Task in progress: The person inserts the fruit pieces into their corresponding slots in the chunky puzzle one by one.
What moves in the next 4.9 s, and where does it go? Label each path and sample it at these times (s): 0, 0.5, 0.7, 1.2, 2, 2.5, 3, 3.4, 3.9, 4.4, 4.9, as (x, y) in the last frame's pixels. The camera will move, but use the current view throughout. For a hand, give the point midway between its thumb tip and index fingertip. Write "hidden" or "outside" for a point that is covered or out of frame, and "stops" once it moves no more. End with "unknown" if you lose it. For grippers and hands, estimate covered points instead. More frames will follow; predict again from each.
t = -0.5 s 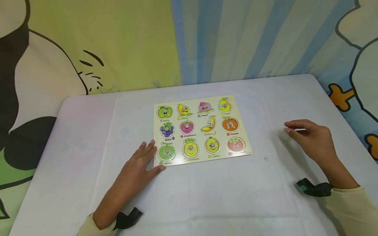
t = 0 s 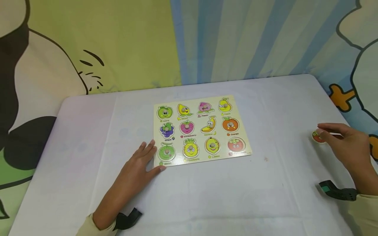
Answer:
round red fruit puzzle piece with green leaves: (319, 136) (319, 136) (319, 136) (319, 136) (316, 136) (309, 133) (289, 130) (278, 132) (266, 133) (248, 137) (237, 142)
right hand: (321, 128) (330, 132) (327, 133) (325, 136) (323, 136) (313, 131) (292, 129) (281, 131) (268, 132) (249, 137) (239, 143)

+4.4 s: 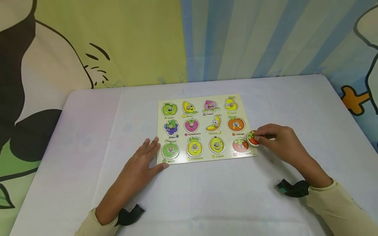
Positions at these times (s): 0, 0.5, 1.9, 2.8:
round red fruit puzzle piece with green leaves: (254, 138) (242, 143) stops
right hand: (255, 138) (244, 143) (240, 146) (240, 146)

